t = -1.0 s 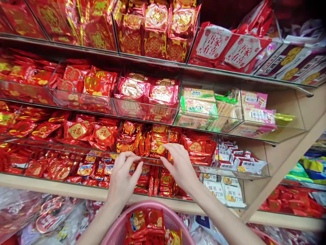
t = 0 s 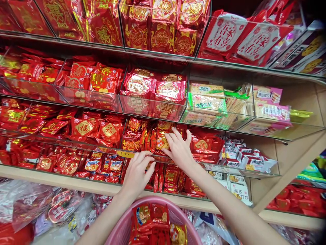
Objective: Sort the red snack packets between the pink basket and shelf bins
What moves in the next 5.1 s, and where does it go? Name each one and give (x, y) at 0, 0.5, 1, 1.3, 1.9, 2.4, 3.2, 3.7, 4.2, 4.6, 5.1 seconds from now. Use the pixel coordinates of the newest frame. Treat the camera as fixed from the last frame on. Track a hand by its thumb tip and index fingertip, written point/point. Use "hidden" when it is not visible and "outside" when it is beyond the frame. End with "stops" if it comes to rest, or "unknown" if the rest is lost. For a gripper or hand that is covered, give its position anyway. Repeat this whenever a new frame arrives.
gold and red snack packet: (162, 142) (162, 139) (166, 138) (175, 141) (174, 146) (170, 145) (170, 218) (167, 219) (189, 207) (181, 211) (175, 217)
gold and red snack packet: hidden hidden hidden hidden hidden hidden hidden (161, 231) (161, 221) (160, 221) (159, 224)
left hand: (153, 163)/(155, 163) (156, 162)/(160, 160) (156, 164)/(160, 162) (158, 165)/(161, 162) (161, 163)/(163, 152) (155, 166)/(160, 161) (164, 215)/(158, 204) (157, 215)/(156, 205) (153, 210)/(162, 208) stops
right hand: (164, 146)/(164, 134) (161, 147)/(164, 139) (164, 145)/(168, 137) (171, 146)/(177, 139) (173, 144)/(176, 143) (173, 143)/(169, 141) (169, 217)/(167, 201) (171, 237)/(167, 202) (188, 219)/(189, 194) (183, 226)/(183, 196) (178, 235)/(174, 200)

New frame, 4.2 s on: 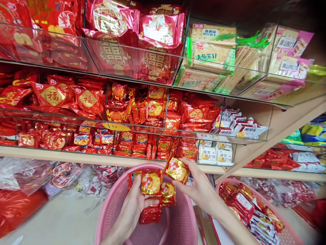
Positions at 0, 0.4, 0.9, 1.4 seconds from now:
gold and red snack packet: (177, 170) (170, 173) (165, 179) (156, 187)
right hand: (175, 179)/(178, 160) (170, 185)/(172, 162) (165, 192)/(163, 166) (160, 205)/(156, 175)

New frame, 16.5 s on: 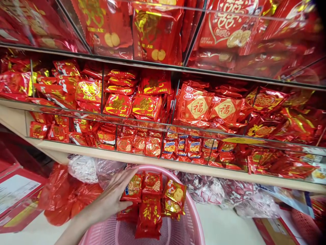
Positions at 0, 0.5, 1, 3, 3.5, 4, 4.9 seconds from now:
left hand: (130, 199)/(137, 168) (130, 152)/(133, 141) (135, 147)/(143, 136) (122, 103)/(127, 95) (140, 117)/(145, 91) stops

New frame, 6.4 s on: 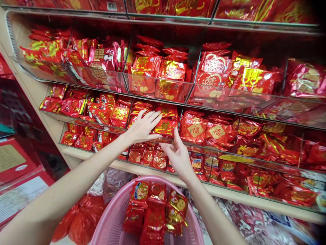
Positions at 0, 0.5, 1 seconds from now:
red snack packet with gold lettering: (165, 127) (168, 129) (172, 133)
right hand: (163, 143)/(176, 129) (165, 146)/(179, 130) (173, 154)/(187, 136)

